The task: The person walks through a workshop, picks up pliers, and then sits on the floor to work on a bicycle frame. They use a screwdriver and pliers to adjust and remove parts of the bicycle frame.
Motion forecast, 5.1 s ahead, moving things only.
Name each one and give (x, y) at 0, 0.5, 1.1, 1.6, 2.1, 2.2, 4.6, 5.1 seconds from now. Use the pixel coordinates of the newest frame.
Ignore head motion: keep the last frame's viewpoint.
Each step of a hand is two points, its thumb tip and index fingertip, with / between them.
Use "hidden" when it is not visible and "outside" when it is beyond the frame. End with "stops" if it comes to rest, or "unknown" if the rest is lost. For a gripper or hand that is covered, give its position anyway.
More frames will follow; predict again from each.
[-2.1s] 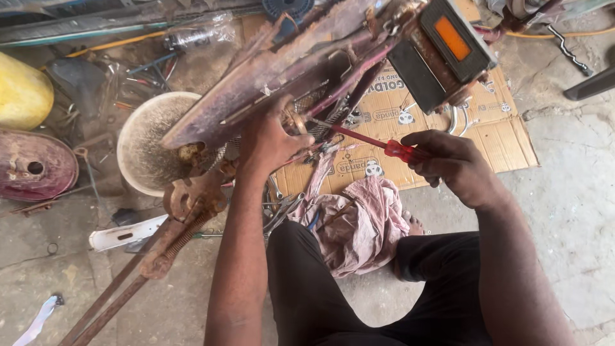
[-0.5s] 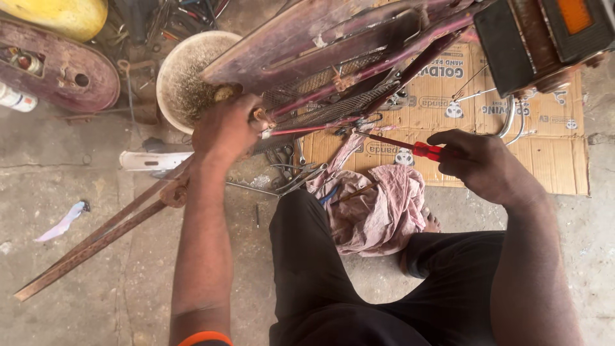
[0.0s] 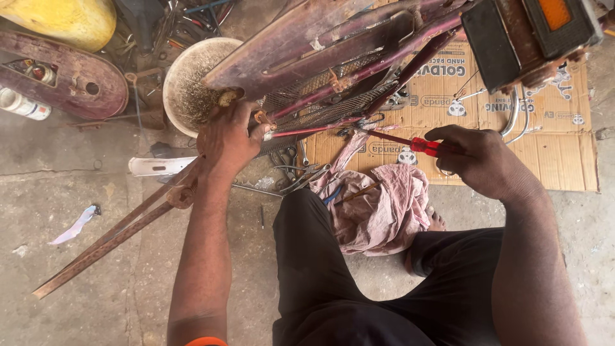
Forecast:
red-handled screwdriver: (409, 142) (401, 146) (399, 144) (386, 149) (392, 145) (393, 145) (359, 148) (362, 162)
rusty bicycle kickstand: (154, 207) (154, 207) (129, 189) (102, 90) (98, 105) (95, 109) (198, 78) (240, 61)
left hand: (267, 128)/(253, 102) (155, 223)/(150, 224) (27, 205)/(3, 205) outside outside outside outside unknown
right hand: (440, 162)/(430, 136) (432, 159)/(426, 139) (424, 157)/(418, 139) (410, 156)/(404, 139) (419, 155)/(413, 136) (419, 155)/(413, 137) (385, 157)/(378, 141) (388, 170)/(382, 153)

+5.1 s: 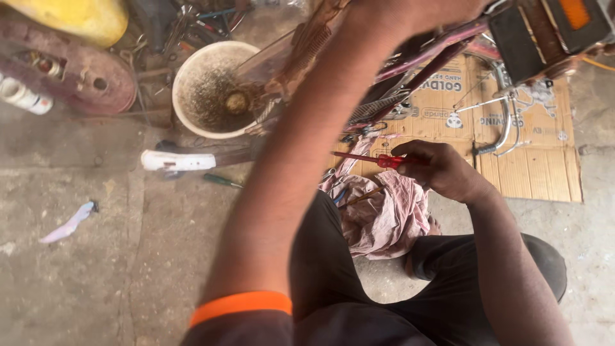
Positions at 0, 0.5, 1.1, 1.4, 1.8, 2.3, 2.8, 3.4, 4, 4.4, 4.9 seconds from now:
red-handled screwdriver: (377, 161) (390, 145) (402, 166) (381, 159) (387, 161) (342, 156) (336, 162) (340, 179) (338, 160) (331, 155) (345, 160)
rusty bicycle kickstand: (268, 59) (317, 42) (284, 49) stops
right hand: (402, 168)/(396, 153) (412, 158)/(406, 144) (433, 188)/(421, 167) (405, 185)/(397, 160) (412, 190)/(409, 163) (362, 183)/(356, 164) (356, 180)/(341, 176) (361, 201)/(352, 190) (348, 179)/(351, 175) (333, 186)/(343, 160) (351, 189)/(359, 173)

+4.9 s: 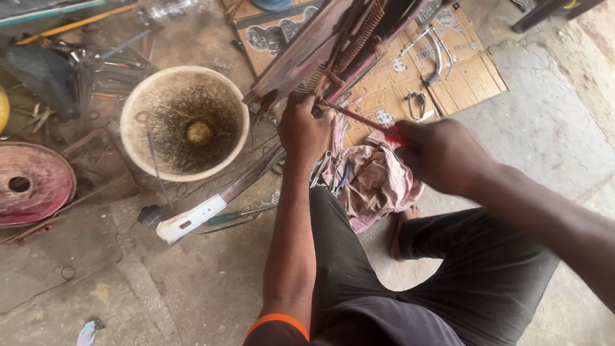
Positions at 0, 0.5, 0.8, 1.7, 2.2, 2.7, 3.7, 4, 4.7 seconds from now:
red-handled screwdriver: (381, 129) (379, 127) (383, 124) (377, 130) (377, 130) (379, 125) (374, 126) (373, 128) (509, 121)
rusty bicycle kickstand: (357, 34) (357, 34) (357, 34) (357, 34) (357, 34) (357, 34) (357, 34) (357, 34) outside
left hand: (326, 111)/(319, 102) (321, 106)/(315, 100) (306, 93)/(314, 98) (304, 88)/(312, 82) (310, 88)/(319, 94) (310, 93)/(316, 106) (310, 91)/(313, 107) (307, 93)/(312, 105) outside
right hand: (404, 151)/(398, 134) (404, 149)/(398, 128) (399, 135)/(399, 121) (391, 148)/(383, 131) (398, 146)/(387, 124) (399, 142)/(390, 131) (386, 148)/(379, 142) (391, 144)/(385, 136) (508, 137)/(500, 127)

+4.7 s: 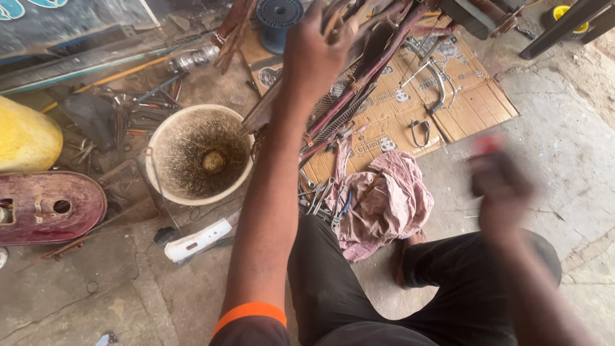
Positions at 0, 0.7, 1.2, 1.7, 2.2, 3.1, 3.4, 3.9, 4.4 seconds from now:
red-handled screwdriver: (486, 147) hidden hidden (547, 138) (438, 223) (400, 187) (382, 167) (410, 198) (358, 214)
rusty bicycle kickstand: (332, 19) (418, 87) (423, 102) (435, 151) (407, 197) (392, 171) (381, 153) (390, 160) (390, 160)
maroon bicycle frame: (370, 62) (370, 62) (370, 62) (326, 52) (332, 54) (328, 59) (332, 58) (301, 104) (316, 89)
left hand: (351, 25)/(344, 13) (416, 94)/(412, 89) (271, 147)/(265, 139) (251, 138)/(243, 124) (245, 143)/(237, 132) (258, 141)/(258, 136) (263, 145)/(258, 137) (258, 140)/(257, 133) (263, 142)/(262, 135)
right hand: (486, 163)/(479, 153) (511, 120)/(517, 121) (521, 128)/(531, 131) (534, 167)/(549, 172) (418, 203)/(417, 206) (378, 173)/(386, 170) (357, 150)/(364, 138) (393, 186)/(390, 191) (345, 226)/(354, 217)

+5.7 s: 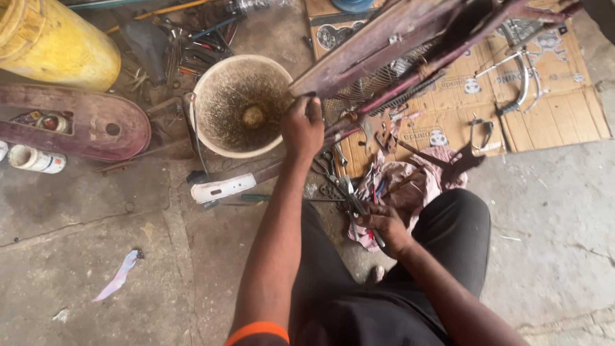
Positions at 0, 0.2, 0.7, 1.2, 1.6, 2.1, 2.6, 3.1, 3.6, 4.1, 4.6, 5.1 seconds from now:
metal pliers: (359, 210) (362, 177) (344, 160) (350, 164) (353, 163) (345, 156) (339, 170) (342, 154) (338, 153) (333, 151) (342, 159) (441, 116)
maroon bicycle frame: (413, 53) (421, 52) (417, 49) (407, 67) (411, 60) (408, 64) (409, 57) (409, 51) stops
left hand: (317, 99)/(317, 97) (327, 99)/(325, 105) (356, 100)/(366, 122) (356, 123)/(386, 121) (353, 132)/(380, 129) (353, 126)/(375, 121) (340, 125)/(371, 112) (340, 136)/(346, 125) (344, 142)/(336, 129) (339, 151)/(331, 134) (315, 135)/(309, 127) (364, 167)/(359, 164)
right hand: (357, 220)/(348, 206) (356, 209)/(358, 193) (336, 186)/(329, 167) (337, 179)/(330, 173) (341, 172)/(328, 183) (331, 167)/(332, 174) (330, 192)/(321, 193) (332, 174)/(325, 161) (317, 178)/(316, 164) (308, 176)/(305, 167) (323, 190)/(318, 182) (415, 140)/(398, 154)

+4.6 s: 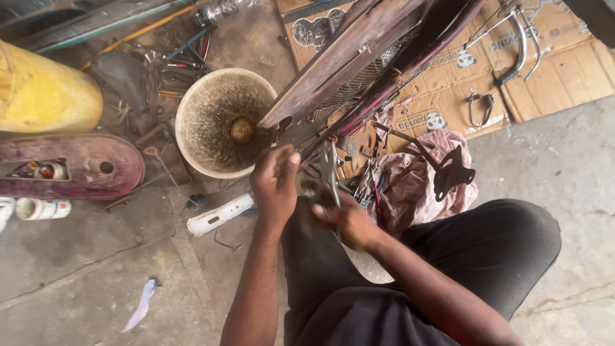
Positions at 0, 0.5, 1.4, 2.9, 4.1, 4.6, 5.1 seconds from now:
metal pliers: (331, 173) (423, 125) (374, 104) (401, 119) (361, 130) (362, 134) (358, 131)
maroon bicycle frame: (384, 58) (384, 58) (383, 52) (383, 58) (400, 45) (393, 49) (394, 59)
left hand: (297, 157)/(291, 147) (354, 181)/(348, 177) (310, 165)/(304, 160) (388, 147)/(373, 122) (383, 140)/(384, 136) (378, 150)/(380, 141) (378, 141)/(372, 142)
right hand: (316, 209)/(310, 200) (398, 154)/(384, 167) (396, 116)/(374, 91) (405, 165)/(404, 151) (412, 155)/(366, 100) (396, 144)/(355, 102) (388, 124)/(358, 94)

